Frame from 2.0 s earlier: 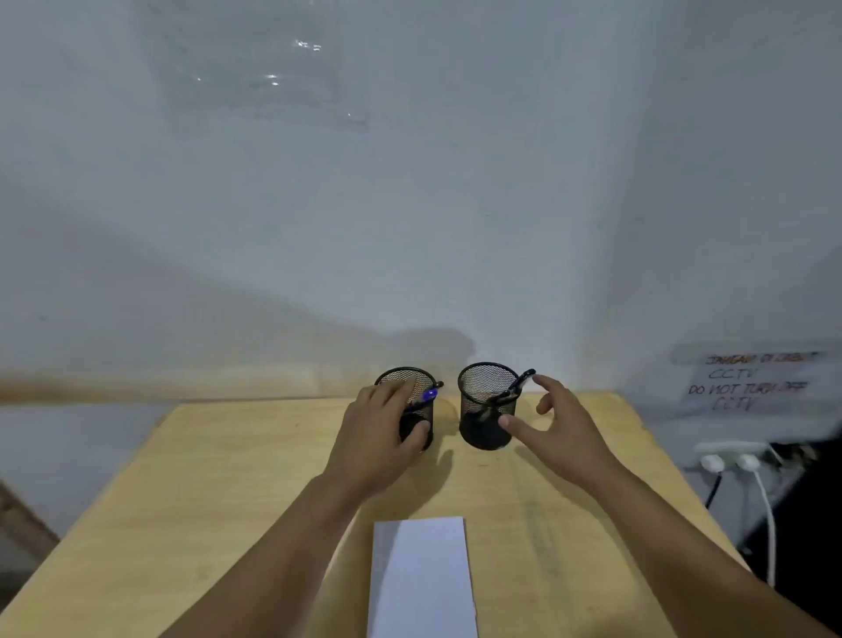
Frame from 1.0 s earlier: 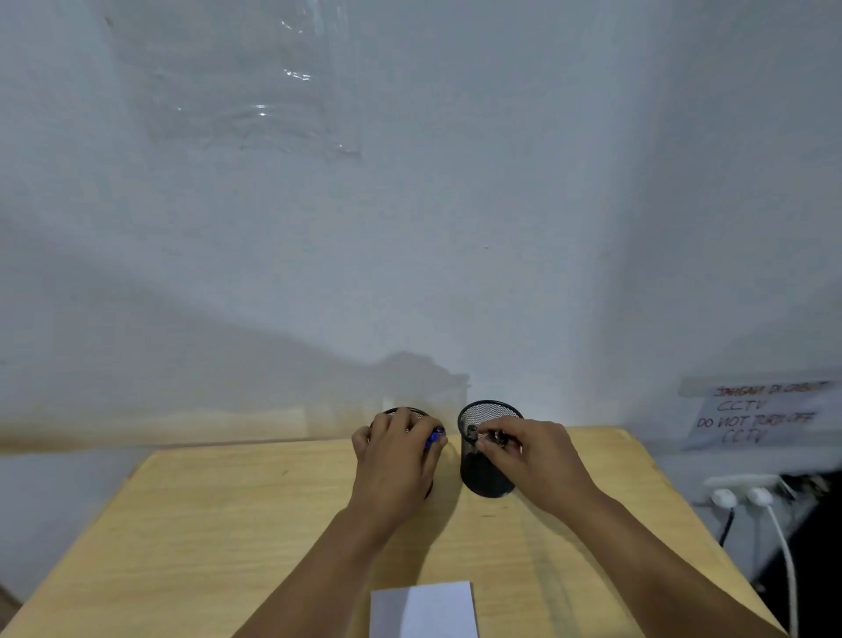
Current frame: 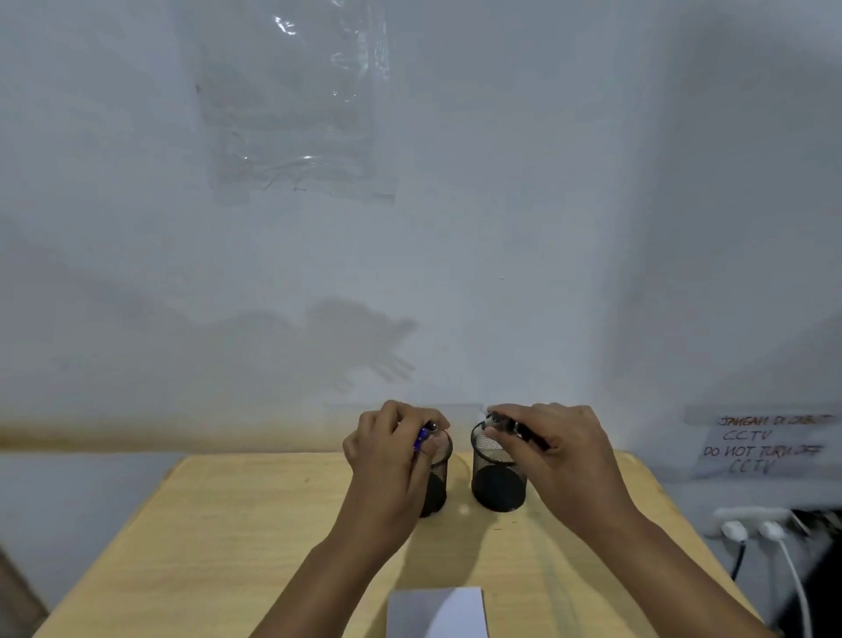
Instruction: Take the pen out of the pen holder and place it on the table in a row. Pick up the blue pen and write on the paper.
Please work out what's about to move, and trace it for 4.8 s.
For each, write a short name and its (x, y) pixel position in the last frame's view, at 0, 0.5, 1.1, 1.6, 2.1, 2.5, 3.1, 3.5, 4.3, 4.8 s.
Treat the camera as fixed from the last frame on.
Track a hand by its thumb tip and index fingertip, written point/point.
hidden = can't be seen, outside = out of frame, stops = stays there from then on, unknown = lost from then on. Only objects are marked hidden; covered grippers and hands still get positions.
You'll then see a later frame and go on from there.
blue gel pen: (422, 439) (299, 578) (278, 636) outside outside outside outside outside outside outside
blue gel pen: hidden (257, 614) outside outside outside stops
bunch of black gel pens: (510, 429) (352, 576) outside outside stops
blue pen cap: hidden hidden hidden hidden hidden hidden (299, 590) (381, 619) (388, 601) (371, 594)
left hand: (431, 429)/(447, 426) (319, 503)/(324, 523) (310, 566)/(295, 544) (289, 599)/(283, 555) (250, 608)/(289, 566) (266, 600)/(299, 579) (313, 576)/(304, 565) (388, 610)/(380, 597) (389, 588)/(387, 573) (370, 584)/(380, 557)
right hand: (493, 429)/(490, 416) (348, 523)/(362, 532) (303, 593)/(335, 620) (328, 611)/(327, 608) outside outside outside outside/(417, 635) (431, 622)/(425, 624) outside/(448, 618)

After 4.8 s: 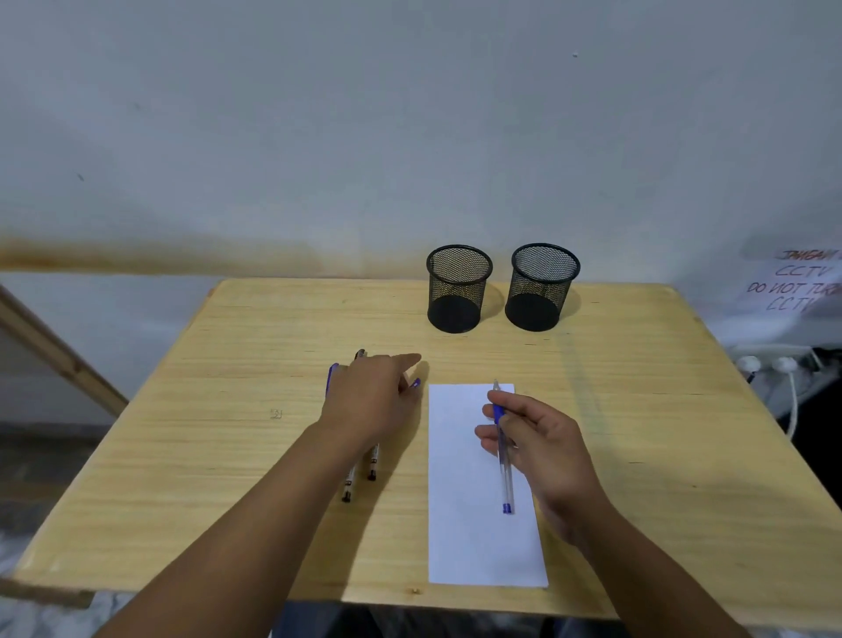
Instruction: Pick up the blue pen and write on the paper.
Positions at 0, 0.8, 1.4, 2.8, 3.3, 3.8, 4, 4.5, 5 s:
blue gel pen: (503, 449) (533, 386) (496, 364) (494, 372) stops
left hand: (413, 378)/(421, 360) (468, 504)/(444, 441) (468, 506)/(446, 437) (480, 528)/(445, 432) (473, 504)/(448, 426) (468, 500)/(449, 435) stops
right hand: (507, 419)/(488, 400) (488, 378)/(483, 364) (458, 373)/(453, 370) (447, 382)/(458, 388) (445, 379)/(458, 389) (443, 384)/(456, 389) stops

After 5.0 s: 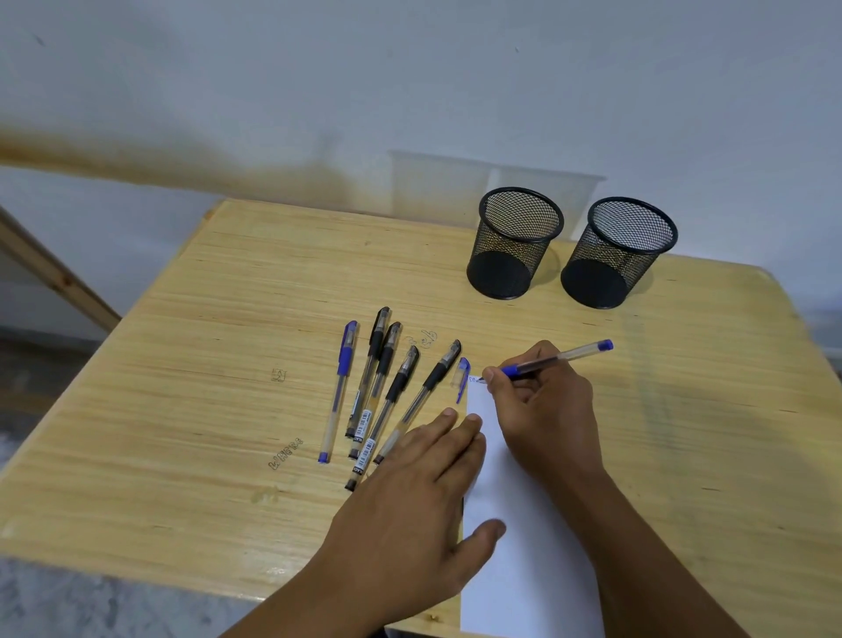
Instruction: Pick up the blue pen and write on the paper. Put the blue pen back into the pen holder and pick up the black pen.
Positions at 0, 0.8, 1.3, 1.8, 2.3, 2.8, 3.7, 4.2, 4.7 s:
blue gel pen: (549, 360) (552, 360) (552, 359) (555, 360) (583, 346) (610, 368) (628, 411) (628, 395) (605, 396)
blue pen cap: (462, 379) (462, 379) (462, 379) (462, 379) (462, 379) (462, 379) (464, 362) (483, 365) (498, 378)
left hand: (507, 521)/(486, 429) (508, 521)/(489, 427) (505, 522)/(485, 432) (507, 525)/(486, 434) (511, 523)/(488, 416) (499, 475)/(485, 381) (461, 369)/(458, 343) (491, 383)/(469, 368) (509, 397)/(486, 377)
right hand: (488, 368)/(503, 375) (492, 367)/(508, 373) (493, 365)/(506, 372) (496, 368)/(510, 375) (527, 347)/(529, 348) (542, 367)/(549, 362) (549, 415)/(556, 404) (536, 390)/(550, 371) (527, 400)/(548, 380)

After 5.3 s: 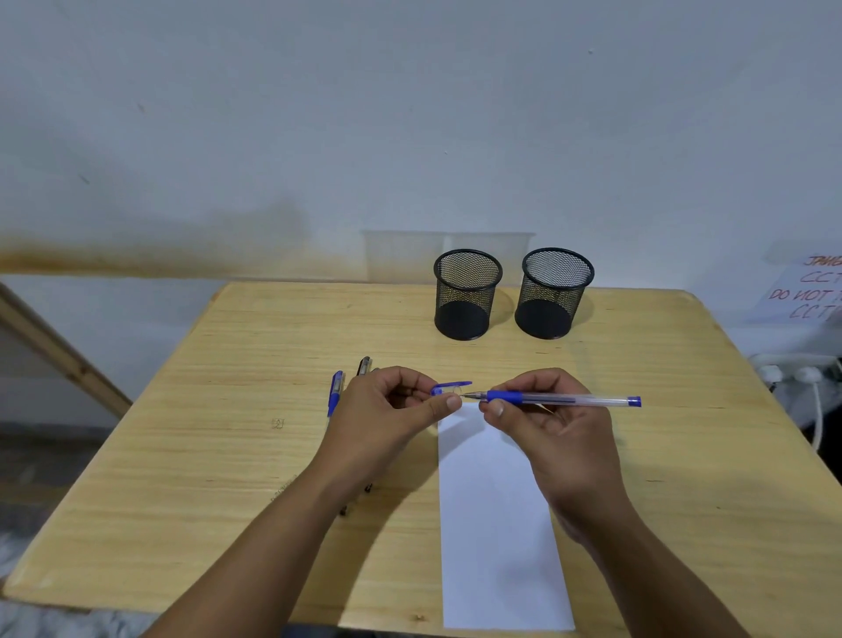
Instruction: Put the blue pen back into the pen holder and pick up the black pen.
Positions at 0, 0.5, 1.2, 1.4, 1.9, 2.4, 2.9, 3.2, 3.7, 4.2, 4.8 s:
blue gel pen: (554, 399) (540, 403) (556, 358) (565, 289) (501, 269) (476, 286) stops
black gel pen: (386, 427) (386, 427) (386, 427) (386, 427) (386, 427) (386, 427) (386, 427) (386, 433) (400, 420) (488, 415) (505, 428)
blue pen cap: (451, 387) (463, 396) (490, 384) (529, 342) (514, 315) (502, 294) (492, 276) stops
black pen cap: hidden hidden hidden hidden hidden hidden (421, 390) (420, 395) (414, 374) (459, 385) (480, 412)
left hand: (460, 397)/(441, 393) (460, 404)/(450, 397) (483, 394)/(476, 394) (478, 349)/(466, 343) (470, 301)/(438, 272) (453, 312)/(434, 287) (431, 367)/(441, 364) (432, 383)/(438, 384) (423, 357)/(423, 359) (454, 368)/(451, 372) (474, 401)/(472, 398)
right hand: (488, 408)/(504, 390) (483, 412)/(497, 398) (516, 382)/(507, 372) (543, 318)/(534, 314) (522, 264)/(524, 272) (468, 270)/(476, 269) (422, 417)/(430, 404) (354, 500)/(364, 449) (410, 486)/(405, 441) (498, 436)/(493, 431) (488, 422)/(491, 439)

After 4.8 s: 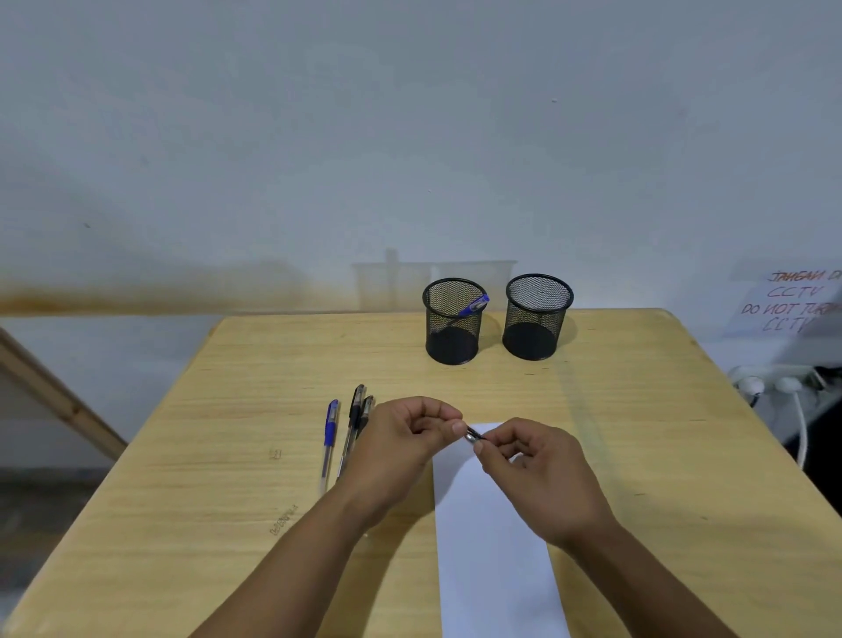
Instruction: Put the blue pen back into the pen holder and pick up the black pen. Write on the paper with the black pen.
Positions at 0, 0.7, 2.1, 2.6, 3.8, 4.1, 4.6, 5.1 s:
black gel pen: (484, 443) (490, 489) (439, 372) (422, 368) (426, 376) stops
black pen cap: (470, 433) (411, 448) (401, 431) stops
left hand: (464, 423)/(462, 419) (414, 424)/(417, 408) (459, 516)/(434, 458) stops
right hand: (478, 442)/(482, 458) (489, 470)/(480, 447) (455, 417)/(462, 415) stops

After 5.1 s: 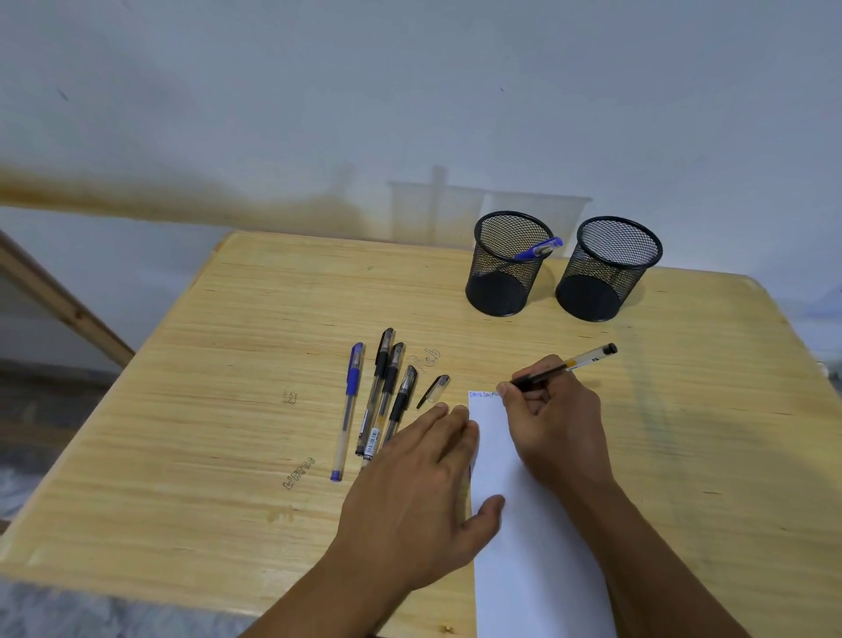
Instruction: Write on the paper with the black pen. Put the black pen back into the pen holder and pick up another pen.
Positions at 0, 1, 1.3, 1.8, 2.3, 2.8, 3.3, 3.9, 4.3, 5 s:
black gel pen: (559, 370) (617, 382) (619, 413) (624, 435) (636, 420) (627, 430) (627, 412) (579, 230) (547, 242) (530, 255)
black pen cap: (434, 389) (434, 389) (434, 389) (441, 378) (492, 390) (523, 396) (536, 401) (563, 282) (577, 224) (562, 240)
left hand: (497, 496)/(471, 426) (507, 492)/(478, 418) (442, 386)/(452, 357) (442, 382)/(453, 371) (469, 366)/(472, 379) (503, 378)/(507, 390) (514, 390)/(515, 404) (516, 299)/(461, 253) (515, 282)/(484, 242) (423, 336)/(429, 334)
right hand: (501, 384)/(509, 388) (545, 391)/(556, 378) (546, 422)/(556, 407) (551, 446)/(557, 432) (564, 413)/(576, 405) (555, 420)/(571, 406) (561, 405)/(558, 395) (626, 247)/(595, 242) (572, 223)/(557, 221) (476, 366)/(473, 346)

